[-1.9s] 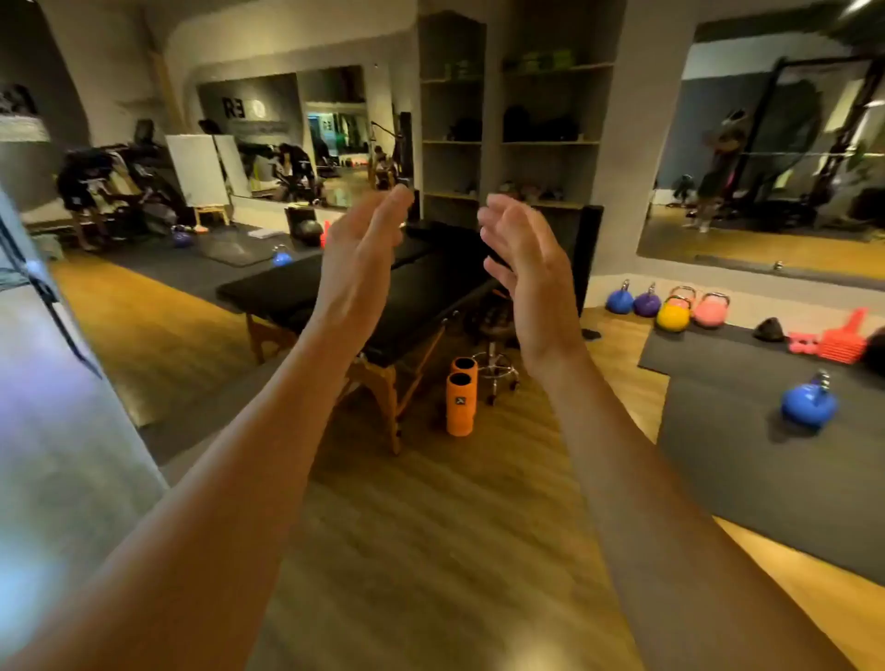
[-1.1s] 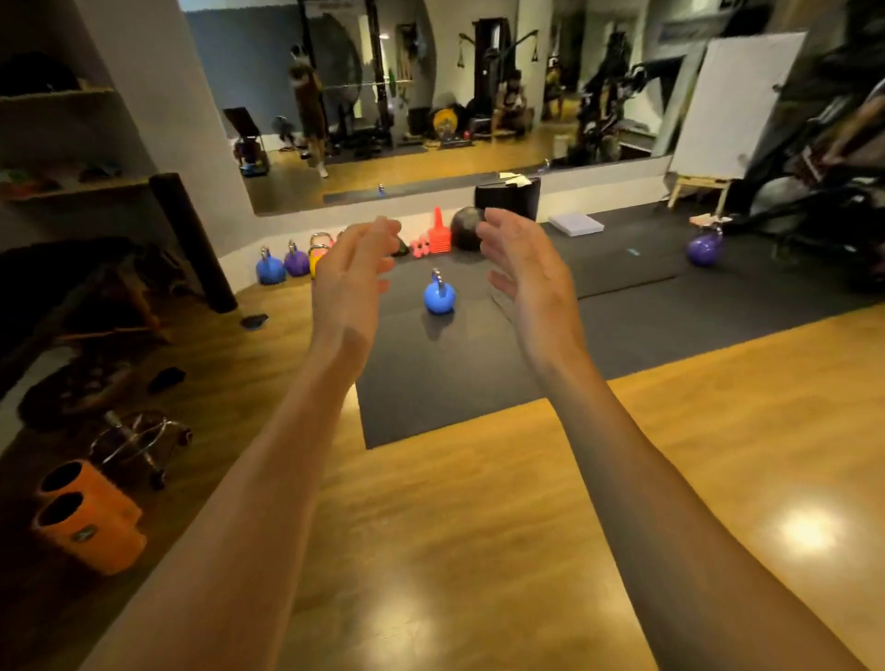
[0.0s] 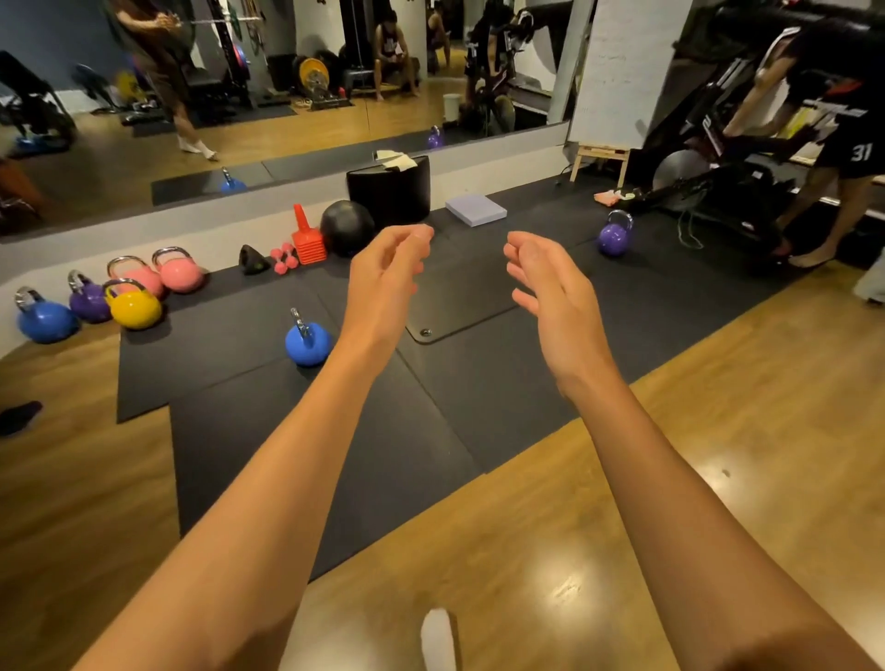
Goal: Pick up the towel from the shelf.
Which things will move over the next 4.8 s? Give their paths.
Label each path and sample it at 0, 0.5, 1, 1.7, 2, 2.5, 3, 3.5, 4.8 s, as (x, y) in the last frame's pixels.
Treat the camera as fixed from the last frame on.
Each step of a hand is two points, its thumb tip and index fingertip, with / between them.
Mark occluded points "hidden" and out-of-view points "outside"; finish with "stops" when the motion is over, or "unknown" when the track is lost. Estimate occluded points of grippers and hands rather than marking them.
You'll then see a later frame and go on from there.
small white towel: (400, 163) (400, 163) (400, 163) (400, 163) (400, 163) (400, 163) (400, 163) (399, 162) (495, 59)
left hand: (429, 233)/(441, 234) (433, 127)/(440, 129) (426, 87)/(431, 88) (407, 67)/(411, 68) (403, 61)/(405, 64) (388, 70)/(389, 73) (392, 120)/(392, 122) (393, 160)/(386, 166) (493, 44)/(496, 49)
right hand: (524, 244)/(506, 231) (475, 126)/(468, 128) (454, 86)/(448, 86) (430, 67)/(427, 70) (423, 58)/(421, 60) (408, 67)/(405, 68) (407, 114)/(408, 117) (405, 156)/(407, 157) (501, 45)/(502, 51)

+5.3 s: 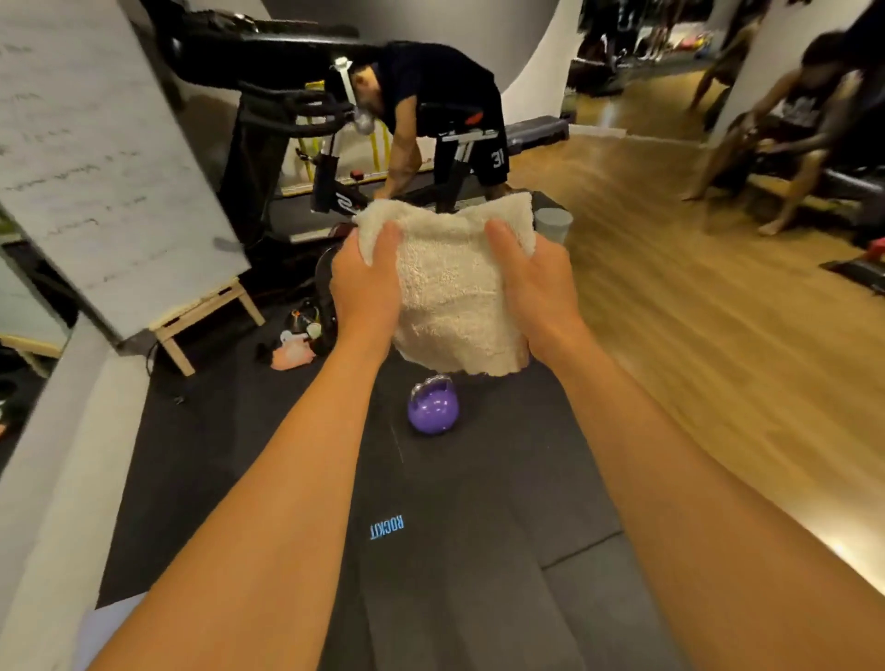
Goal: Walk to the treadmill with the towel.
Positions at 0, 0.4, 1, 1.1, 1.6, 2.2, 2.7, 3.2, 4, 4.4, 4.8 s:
small white towel: (449, 284) (595, 187) (673, 107) (676, 98) (676, 78) (674, 58) (655, 50) (628, 50) (554, 50) (519, 48) (499, 49)
left hand: (392, 220)/(393, 221) (563, 128)/(567, 135) (662, 58)/(652, 69) (662, 53)/(656, 62) (663, 46)/(665, 52) (664, 33)/(666, 38) (644, 32)/(646, 35) (617, 38)/(616, 40) (542, 44)/(541, 46) (510, 43)/(508, 44) (489, 45)/(489, 47)
right hand: (491, 221)/(479, 243) (642, 126)/(627, 144) (715, 61)/(703, 75) (716, 51)/(704, 66) (702, 43)/(693, 54) (694, 32)/(689, 41) (670, 27)/(665, 43) (637, 28)/(632, 41) (554, 38)/(552, 41) (517, 40)/(511, 45) (495, 41)/(489, 47)

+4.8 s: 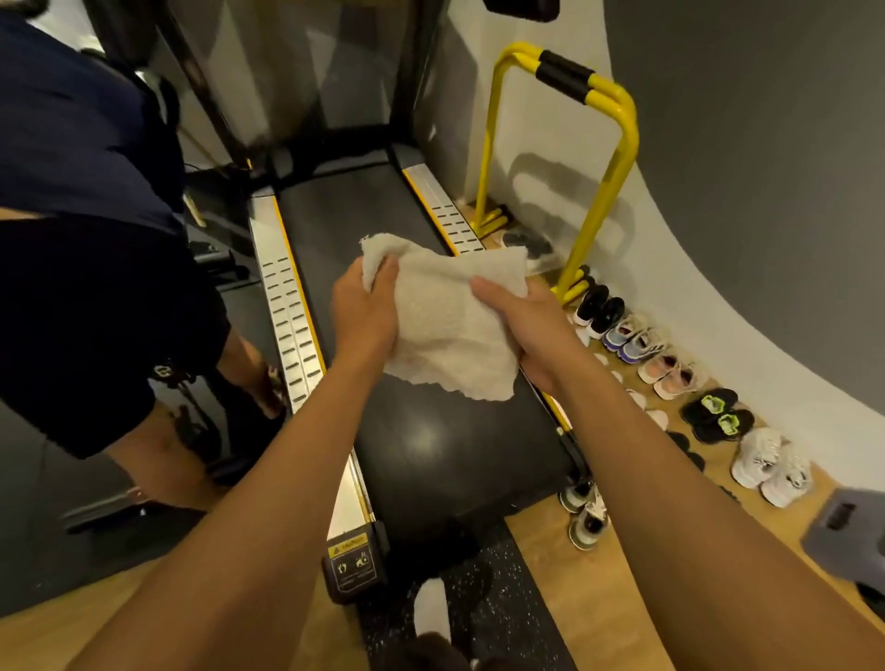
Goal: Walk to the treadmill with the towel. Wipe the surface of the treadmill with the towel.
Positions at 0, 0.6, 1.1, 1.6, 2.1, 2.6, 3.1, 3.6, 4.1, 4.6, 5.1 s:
small white towel: (445, 318) (417, 166) (396, 14) outside (317, 20) (326, 143) (341, 172) (326, 181) (303, 185) (298, 190) (311, 181)
left hand: (390, 252)/(397, 259) (369, 123)/(376, 135) (348, 11)/(358, 2) outside outside (314, 128)/(316, 131) (324, 177)/(324, 179) (299, 204)/(295, 202) stops
right hand: (470, 278)/(478, 272) (429, 132)/(425, 134) outside outside (313, 3)/(313, 21) (320, 134)/(324, 138) (337, 159)/(343, 161) (314, 182)/(322, 185) (296, 191)/(297, 184) (296, 194)/(289, 189) (313, 180)/(305, 176)

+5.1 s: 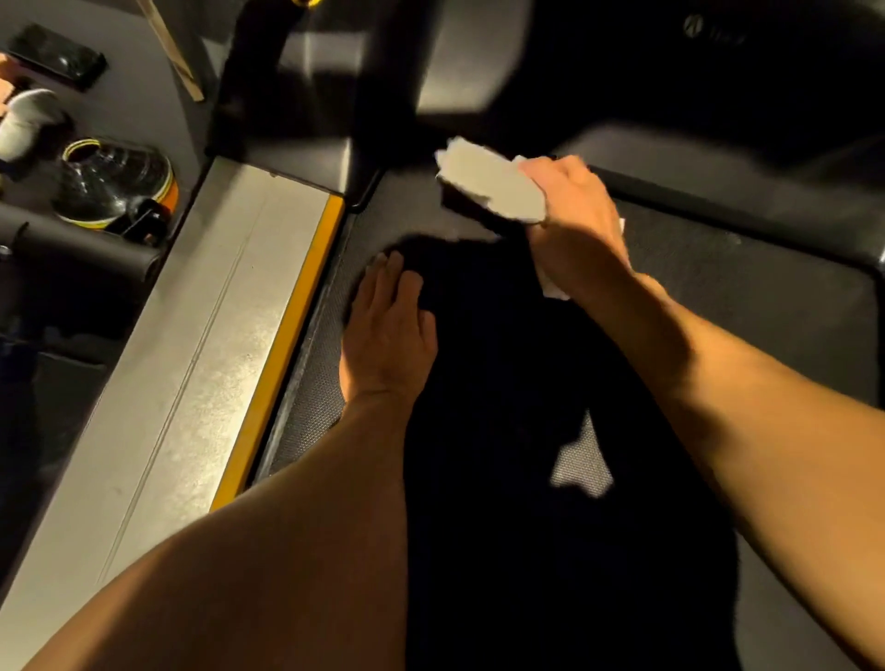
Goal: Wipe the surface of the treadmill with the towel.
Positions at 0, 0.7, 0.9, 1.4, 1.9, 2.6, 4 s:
small white towel: (528, 208) (558, 225) (522, 257) (517, 217) (498, 237) (596, 277) (784, 276)
left hand: (420, 308)/(413, 277) (418, 308)/(417, 277) (428, 300)/(417, 279) (442, 226)/(451, 206) (488, 280)/(507, 212) (613, 342)/(601, 272) (776, 321)/(801, 261)
right hand: (539, 212)/(522, 171) (565, 251)/(555, 208) (507, 299)/(490, 273) (534, 259)/(526, 223) (541, 252)/(511, 231) (634, 284)/(622, 264) (848, 302)/(843, 273)

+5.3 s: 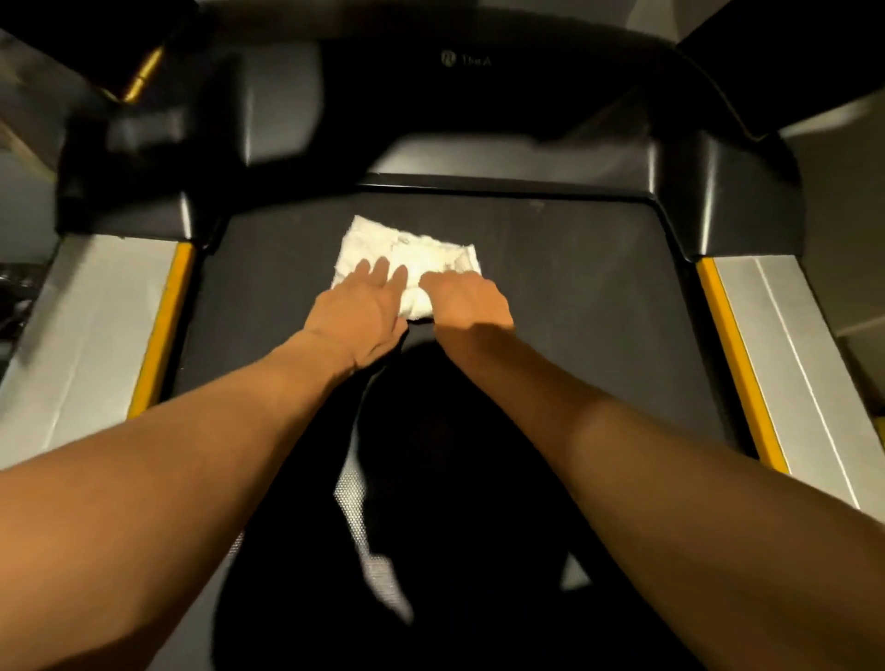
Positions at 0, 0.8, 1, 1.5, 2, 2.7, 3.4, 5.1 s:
small white towel: (405, 270) (307, 261) (301, 295) (276, 301) (338, 297) (452, 316) (529, 295) (599, 336)
left hand: (400, 315)/(398, 260) (303, 307)/(290, 272) (290, 344)/(281, 297) (281, 346)/(261, 322) (338, 340)/(329, 291) (457, 353)/(451, 302) (526, 343)/(527, 298) (587, 382)/(597, 338)
right hand: (438, 294)/(427, 282) (342, 282)/(313, 259) (320, 315)/(307, 297) (296, 300)/(299, 287) (379, 302)/(369, 278) (489, 347)/(479, 320) (572, 338)/(558, 311) (642, 403)/(616, 349)

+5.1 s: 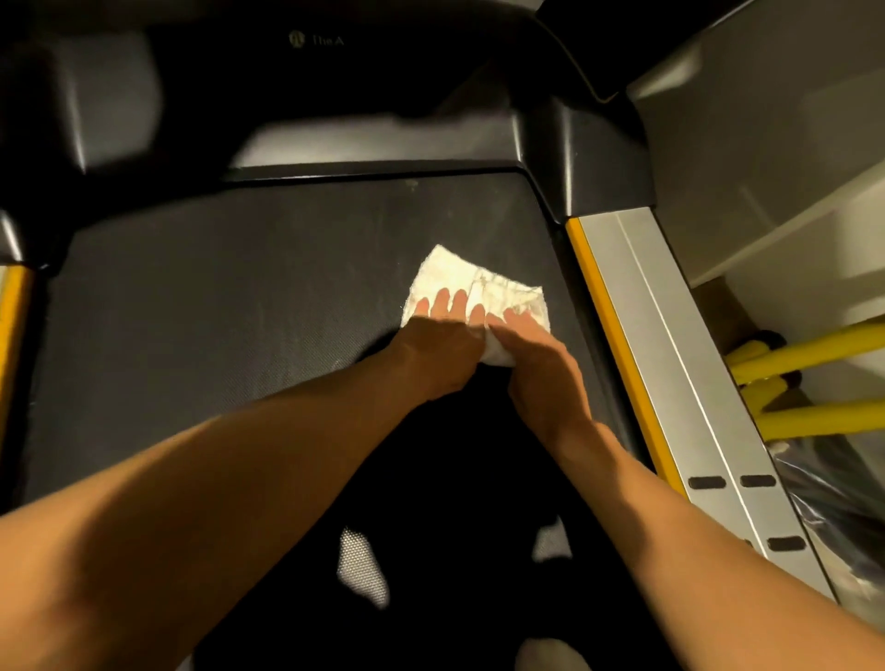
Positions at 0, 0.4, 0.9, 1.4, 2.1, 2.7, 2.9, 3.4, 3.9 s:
small white towel: (476, 306) (390, 313) (316, 319) (246, 339) (170, 406) (110, 377) (111, 415) (141, 455) (162, 479)
left hand: (469, 351)/(477, 308) (392, 358)/(393, 307) (320, 370)/(320, 308) (247, 398)/(245, 328) (170, 481)/(159, 401) (91, 433)/(65, 398) (105, 478)/(72, 433) (154, 513)/(126, 488) (149, 535)/(155, 460)
right hand: (521, 363)/(492, 316) (433, 354)/(410, 322) (355, 352)/(335, 329) (306, 375)/(275, 338) (249, 435)/(190, 406) (173, 413)/(113, 382) (185, 441)/(125, 416) (211, 483)/(150, 456) (243, 506)/(196, 470)

